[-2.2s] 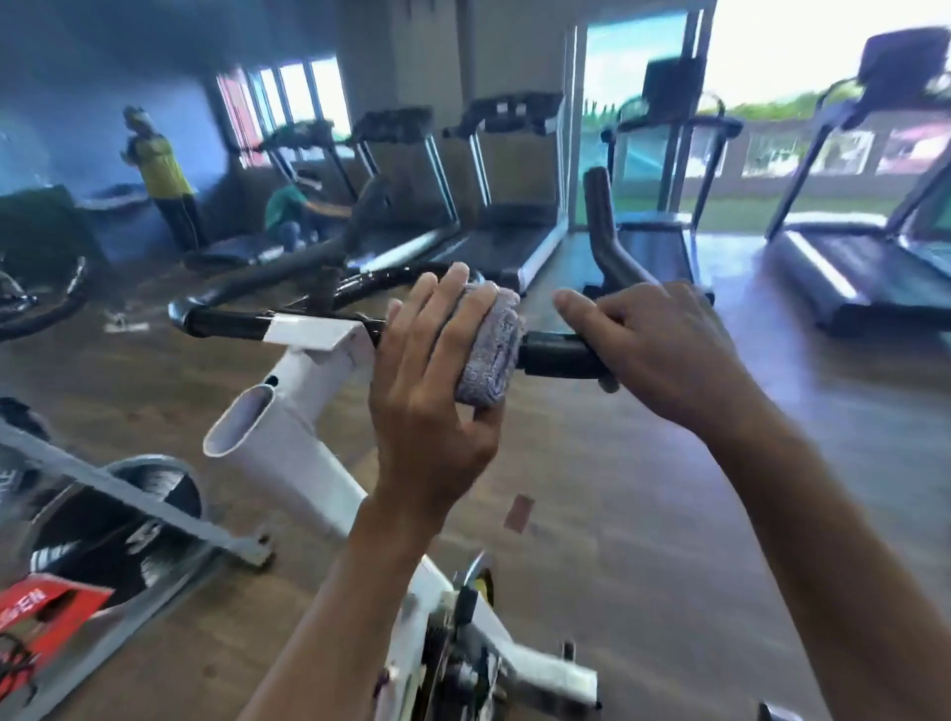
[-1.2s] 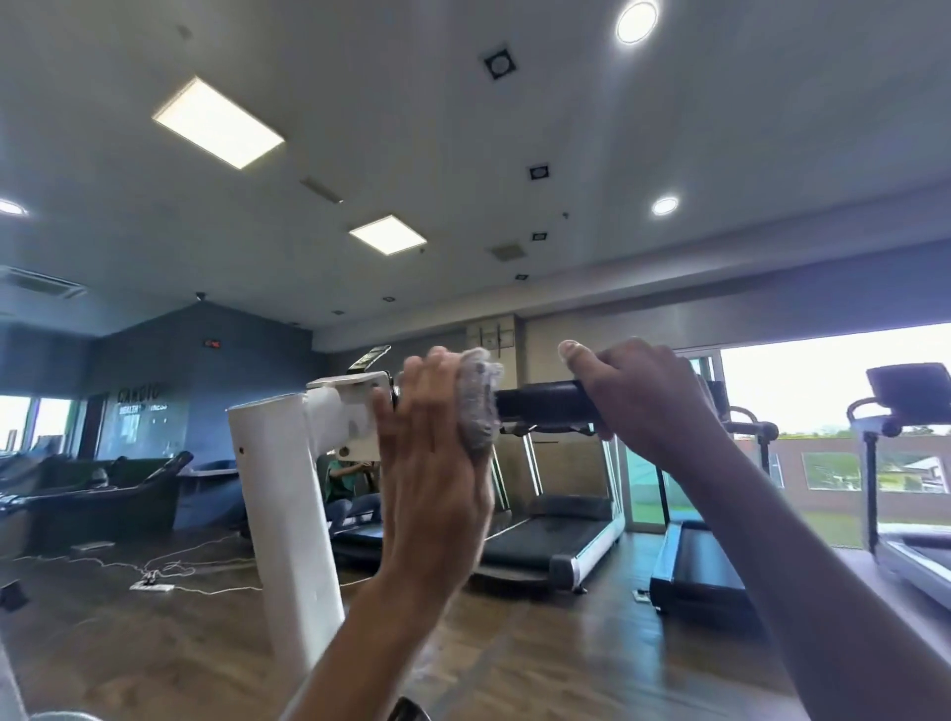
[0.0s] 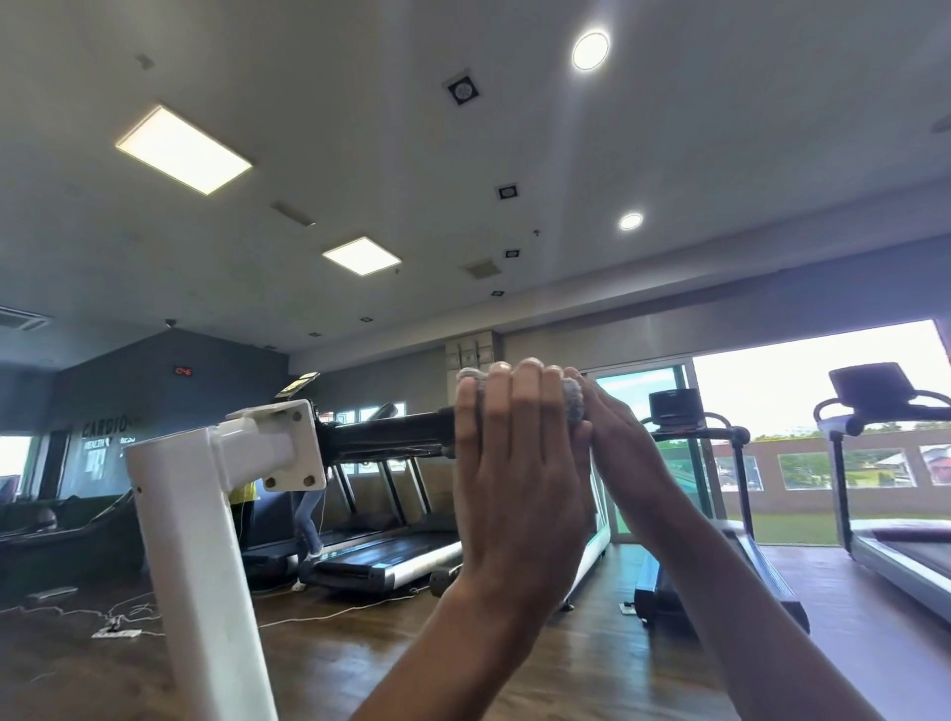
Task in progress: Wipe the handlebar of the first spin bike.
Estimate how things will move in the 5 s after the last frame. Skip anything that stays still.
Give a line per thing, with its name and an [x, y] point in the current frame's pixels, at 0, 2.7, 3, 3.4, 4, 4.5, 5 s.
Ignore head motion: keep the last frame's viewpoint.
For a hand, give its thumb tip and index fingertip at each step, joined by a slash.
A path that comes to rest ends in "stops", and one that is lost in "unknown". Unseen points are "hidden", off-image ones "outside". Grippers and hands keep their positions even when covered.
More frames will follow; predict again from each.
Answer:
folded grey cloth: [565, 397] hidden [539, 380] [569, 387] [548, 390] [540, 399] [646, 379]
left hand: [568, 420]/[538, 374] [453, 363]/[466, 424] [457, 366]/[463, 422] [454, 361]/[462, 433] [455, 381]/[469, 440] [467, 376]/[479, 426] [544, 327]/[563, 339]
right hand: [566, 378]/[531, 394] [580, 400]/[562, 401] [531, 381]/[515, 384] [567, 382]/[550, 385] [516, 384]/[525, 409] [506, 401]/[517, 403] [651, 349]/[639, 358]

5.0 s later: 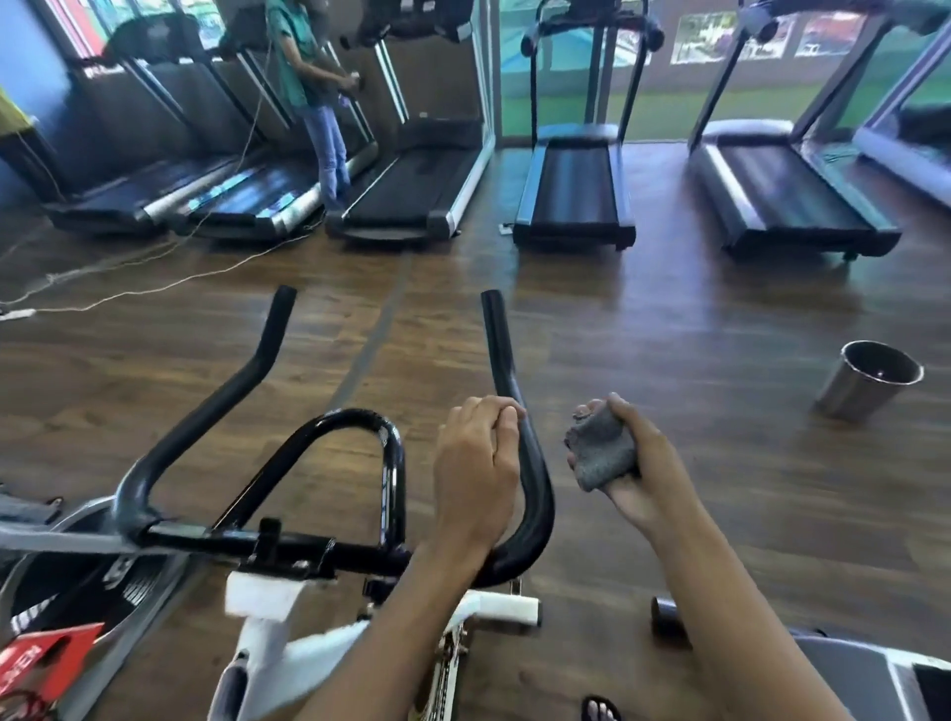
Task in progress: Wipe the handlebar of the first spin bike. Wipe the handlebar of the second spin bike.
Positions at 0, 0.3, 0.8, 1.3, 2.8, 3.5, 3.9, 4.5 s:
folded grey cloth: [600, 447] [679, 333] [682, 269] [531, 194] [373, 337] [477, 322] [469, 301] [478, 343]
left hand: [514, 402]/[532, 407] [647, 282]/[659, 292] [658, 215]/[670, 216] [519, 178]/[524, 184] [390, 346]/[377, 342] [519, 278]/[523, 298] [490, 282]/[489, 279] [500, 292]/[504, 283]
right hand: [612, 388]/[598, 402] [678, 311]/[670, 309] [673, 244]/[671, 245] [520, 196]/[513, 187] [403, 335]/[399, 354] [483, 318]/[493, 320] [470, 285]/[479, 282] [472, 326]/[488, 322]

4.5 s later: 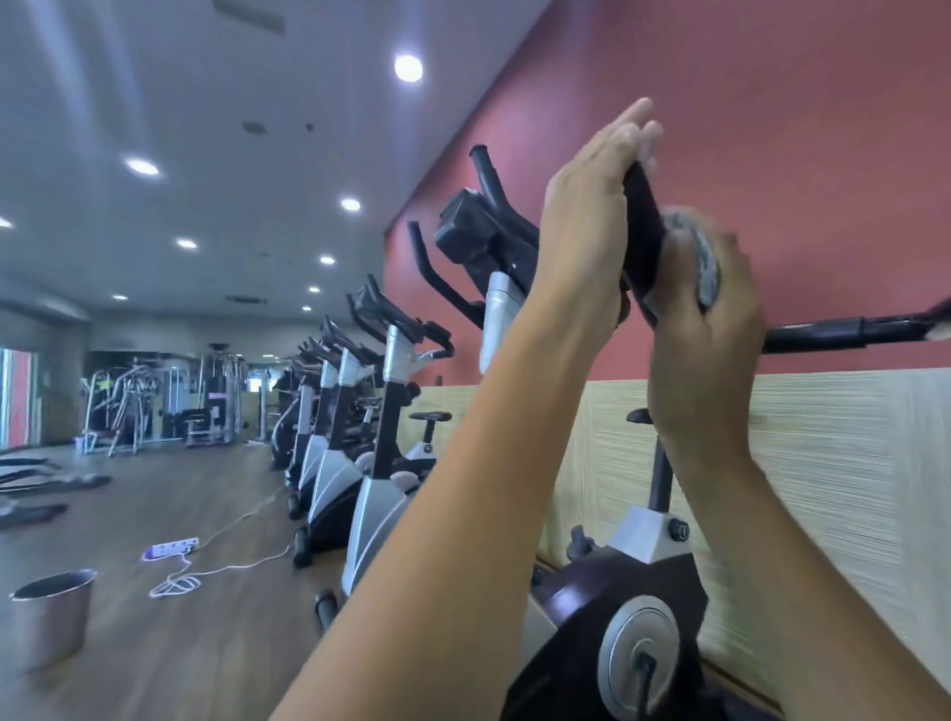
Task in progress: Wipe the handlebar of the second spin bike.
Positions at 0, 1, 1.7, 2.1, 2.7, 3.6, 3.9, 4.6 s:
folded grey cloth: [695, 260] [690, 293] [728, 326] [852, 307] [810, 310] [779, 320] [791, 322] [868, 500]
left hand: [612, 172]/[624, 144] [631, 161]/[677, 124] [631, 174]/[680, 140] [634, 175]/[683, 144] [633, 173]/[683, 147] [627, 182]/[668, 165] [582, 260]/[610, 268] [863, 424]/[895, 463]
right hand: [691, 228]/[666, 211] [710, 297]/[666, 289] [747, 316]/[727, 322] [799, 314]/[817, 326] [791, 316]/[807, 332] [794, 307]/[804, 312] [804, 325]/[790, 319] [919, 393]/[833, 363]

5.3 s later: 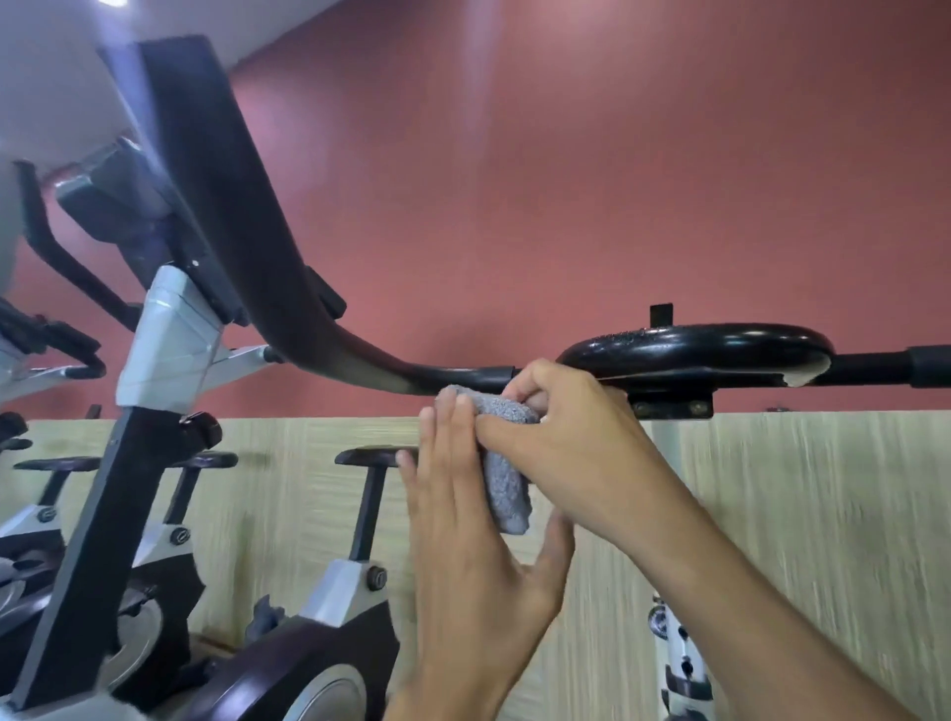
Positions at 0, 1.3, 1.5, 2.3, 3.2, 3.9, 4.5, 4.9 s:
folded grey cloth: [501, 458] [572, 351] [569, 356] [670, 304] [825, 355] [824, 360] [850, 383] [778, 505]
left hand: [539, 499]/[467, 400] [570, 374]/[586, 311] [575, 374]/[568, 313] [805, 384]/[771, 274] [626, 314]/[673, 281] [627, 311]/[678, 288] [619, 331]/[645, 289] [546, 398]/[542, 349]
right hand: [475, 410]/[493, 420] [781, 271]/[781, 369] [790, 271]/[769, 375] [854, 359]/[800, 306] [855, 338]/[837, 278] [862, 327]/[822, 291] [913, 355]/[888, 330] [780, 470]/[787, 462]

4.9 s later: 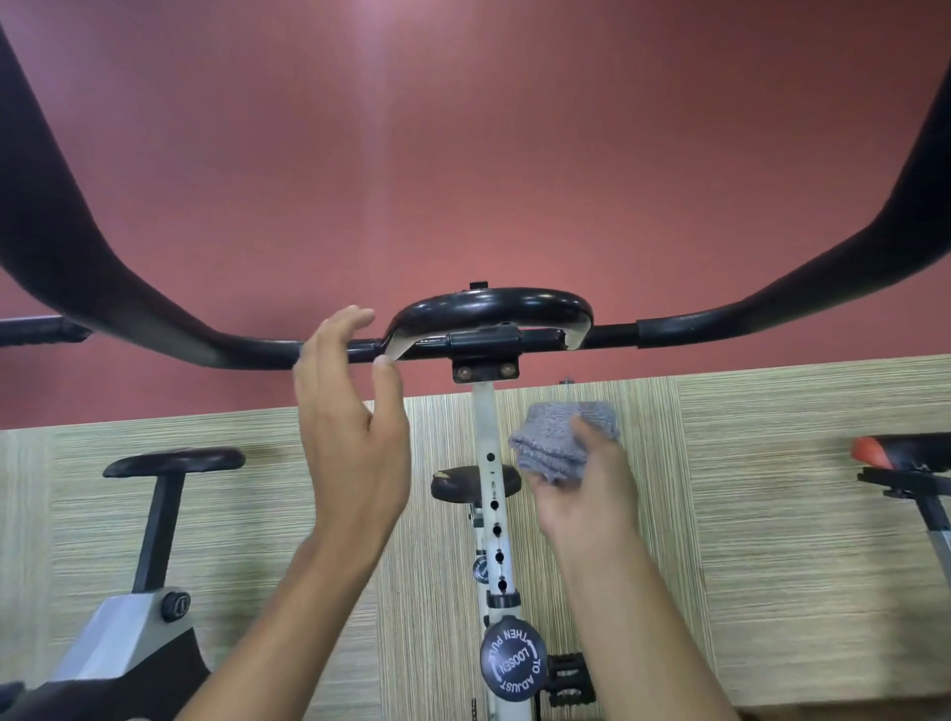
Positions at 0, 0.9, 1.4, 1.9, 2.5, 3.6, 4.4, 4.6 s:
folded grey cloth: [562, 440] [488, 393] [452, 394] [443, 349] [468, 351] [486, 344] [485, 347] [488, 352]
left hand: [379, 360]/[374, 314] [353, 396]/[343, 337] [349, 399]/[342, 337] [350, 405]/[340, 337] [374, 380]/[341, 336] [374, 383]/[334, 335] stops
right hand: [562, 412]/[567, 407] [502, 420]/[483, 372] [462, 417]/[446, 374] [454, 358]/[436, 327] [484, 365]/[478, 317] [462, 358]/[503, 313] [518, 391]/[499, 311] [533, 393]/[497, 320]

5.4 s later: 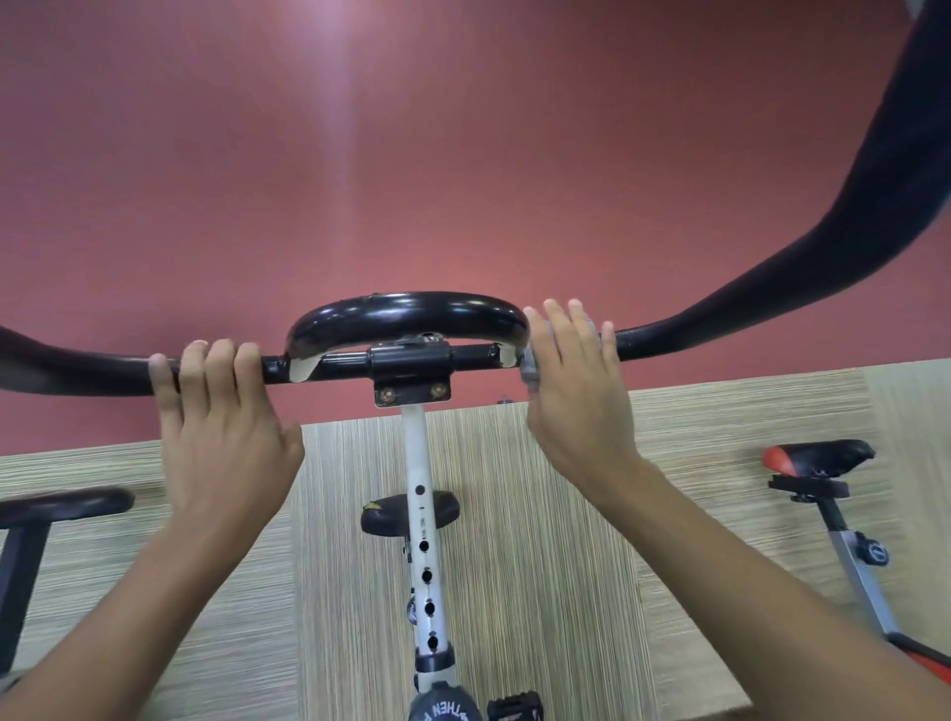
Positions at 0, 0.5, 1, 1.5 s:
left hand: [260, 421]/[236, 363] [272, 408]/[238, 363] [267, 408]/[237, 362] [281, 410]/[243, 361]
right hand: [544, 377]/[538, 314] [551, 345]/[529, 311] [562, 385]/[549, 320] [533, 367]/[534, 313]

